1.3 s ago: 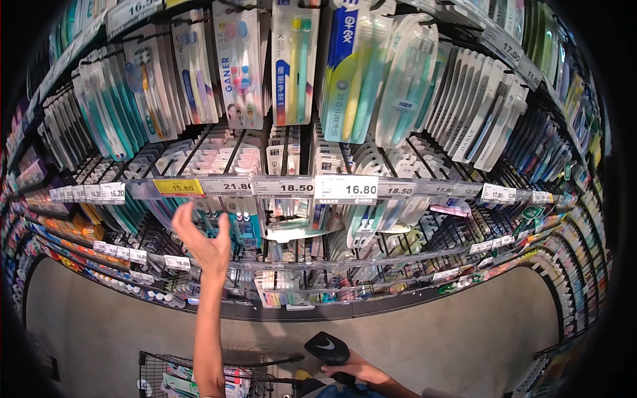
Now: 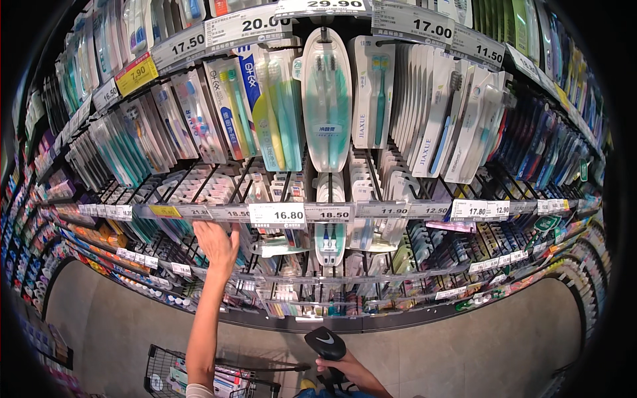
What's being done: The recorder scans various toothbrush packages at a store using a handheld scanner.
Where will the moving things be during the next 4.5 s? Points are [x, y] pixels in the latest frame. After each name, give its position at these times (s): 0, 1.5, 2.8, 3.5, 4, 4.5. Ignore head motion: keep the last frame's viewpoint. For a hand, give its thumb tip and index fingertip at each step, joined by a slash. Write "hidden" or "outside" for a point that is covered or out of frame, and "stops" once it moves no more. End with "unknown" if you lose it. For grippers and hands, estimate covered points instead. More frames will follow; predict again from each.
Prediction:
black handheld barcode scanner: [325, 344] [333, 331] [336, 325] [336, 330] [341, 335] [343, 338]
left hand: [234, 223]/[205, 208] [254, 216]/[244, 190] [243, 225]/[237, 199] [240, 221]/[234, 193] [231, 225]/[235, 208] [225, 222]/[235, 202]
right hand: [319, 362]/[319, 352] [329, 346]/[329, 346] [333, 340]/[332, 341] [331, 347]/[328, 340] [335, 351]/[333, 346] [337, 355]/[334, 349]

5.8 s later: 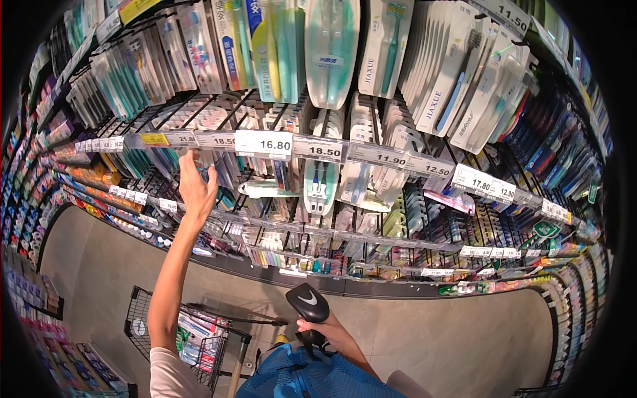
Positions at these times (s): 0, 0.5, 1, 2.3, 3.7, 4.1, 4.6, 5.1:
black handheld barcode scanner: [308, 303] [316, 307] [314, 308] [259, 338] [279, 354] [283, 359] [296, 366] [300, 360]
black wire shopping cart: [189, 336] [189, 336] [189, 336] [180, 351] [181, 353] [194, 361] [218, 368] [214, 367]
left hand: [208, 168]/[193, 149] [205, 154]/[196, 156] [208, 153]/[196, 156] [267, 362]/[264, 370] [276, 391]/[272, 394] [280, 393]/[273, 395] [298, 397]/outside [302, 394]/[294, 397]
right hand: [300, 324]/[300, 309] [305, 325]/[308, 313] [305, 327]/[308, 314] [263, 354]/[264, 345] [281, 363]/[277, 353] [288, 367]/[283, 357] [302, 374]/[301, 363] [303, 371]/[305, 356]

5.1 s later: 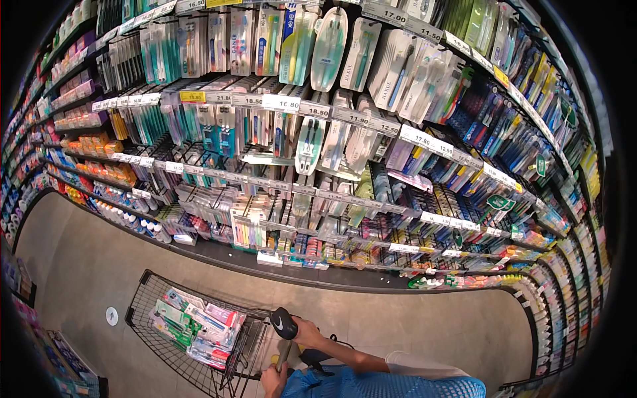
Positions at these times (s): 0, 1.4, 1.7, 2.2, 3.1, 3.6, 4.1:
black handheld barcode scanner: [284, 323] [309, 339] [294, 337] [262, 311] [279, 307] [268, 339] [289, 348]
green and white Darlie toothbrush pack: [173, 316] [180, 324] [152, 317] [202, 295] [246, 309] [170, 346] [167, 334]
left hand: [286, 364]/[278, 371] [189, 333]/[183, 332] [161, 337]/[169, 337] [207, 342]/[218, 335] [258, 343]/[259, 335] [190, 359]/[191, 360] [178, 340]/[177, 342]
right hand: [287, 335]/[288, 319] [304, 351]/[305, 339] [293, 347]/[292, 335] [259, 329]/[253, 324] [269, 330]/[271, 318] [275, 353]/[273, 344] [290, 358]/[286, 343]

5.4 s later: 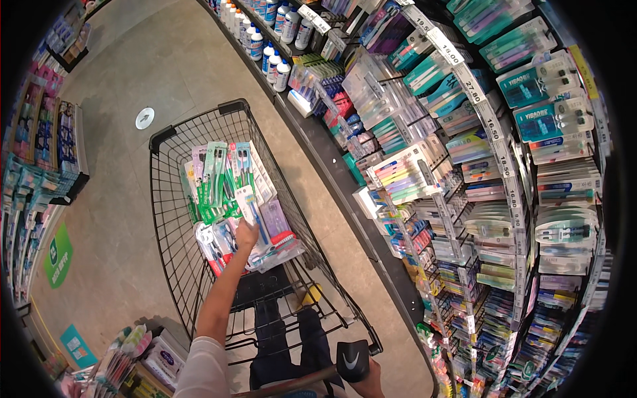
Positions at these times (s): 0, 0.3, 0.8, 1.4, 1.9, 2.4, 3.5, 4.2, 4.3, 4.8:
black handheld barcode scanner: [352, 360] [352, 357] [348, 354] [346, 343] [340, 320] [370, 330] [459, 378] [453, 365] [451, 365] [462, 387]
white pack with blue toothbrush: [253, 216] [242, 218] [238, 231] [245, 261] [298, 293] [365, 326] [523, 354] [492, 334] [490, 333] [523, 350]
left hand: [259, 224]/[248, 220] [242, 226]/[239, 221] [239, 235]/[236, 227] [230, 253]/[230, 243] [246, 283]/[259, 273] [328, 297]/[332, 282] [483, 338]/[501, 324] [464, 320]/[469, 305] [463, 320]/[468, 304] [509, 340]/[511, 301]
right hand: [341, 370]/[353, 355] [340, 366]/[352, 351] [337, 364]/[349, 349] [337, 357]/[348, 340] [334, 335]/[339, 319] [358, 345]/[367, 329] [443, 392]/[443, 382] [435, 382]/[435, 370] [434, 380]/[434, 369] outside/[445, 395]

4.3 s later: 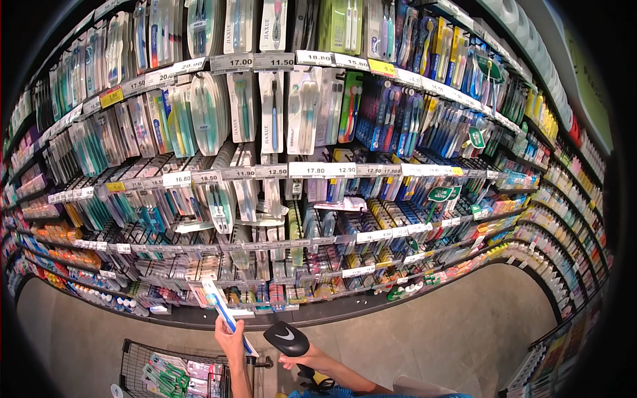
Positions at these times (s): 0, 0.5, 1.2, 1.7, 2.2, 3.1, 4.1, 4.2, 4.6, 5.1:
black handheld barcode scanner: [288, 339] [287, 345] [300, 332] [327, 319] [335, 314] [354, 310] [316, 323] [301, 332] [271, 347] [257, 354]
white pack with blue toothbrush: [228, 315] [213, 306] [205, 230] [228, 116] [230, 114] [235, 110] [215, 134] stops
left hand: [240, 322]/[230, 314] [205, 314]/[227, 287] [223, 254]/[197, 227] [235, 118]/[209, 91] [243, 109]/[212, 89] [244, 122]/[215, 96] [182, 358]/[168, 354] [174, 389]/[166, 389] [203, 392]/[202, 395] [191, 365]/[182, 369]
right hand: [281, 360]/[280, 354] [283, 370]/[280, 362] [291, 353]/[289, 345] [317, 337]/[314, 330] [326, 332]/[324, 325] [345, 326]/[343, 321] [314, 343]/[309, 337] [302, 352]/[296, 345] [270, 366]/[273, 360] [257, 370]/[261, 368]

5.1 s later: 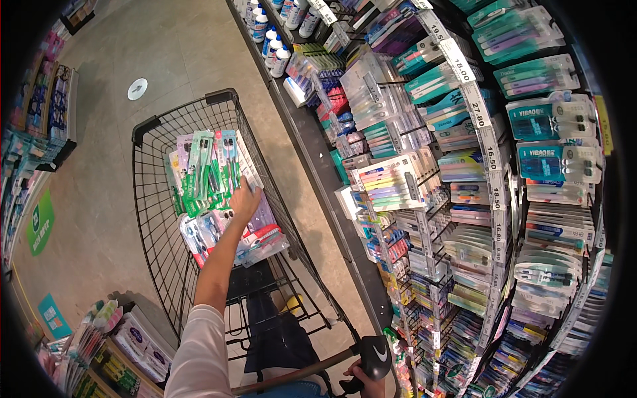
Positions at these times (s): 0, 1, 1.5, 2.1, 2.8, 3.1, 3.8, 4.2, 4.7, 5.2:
black handheld barcode scanner: [375, 357] [377, 352] [393, 358] [412, 353] [404, 359] [406, 359] [411, 360] [373, 335] hidden hidden
white and pink GANER toothbrush pack: [249, 171] [228, 170] [224, 191] [259, 239] [237, 235] [245, 238] [272, 225] [249, 170] hidden hidden
left hand: [256, 189]/[241, 176] [231, 201]/[230, 196] [225, 228]/[226, 217] [250, 269]/[252, 255] [239, 266]/[238, 254] [243, 267]/[243, 252] [252, 260]/[253, 248] [217, 228]/[215, 220] [214, 222]/[207, 210] [211, 254]/[206, 244]
right hand: [355, 367]/[355, 364] [358, 365]/[358, 359] [372, 373]/[374, 362] [392, 367]/[394, 358] [385, 373]/[387, 363] unknown

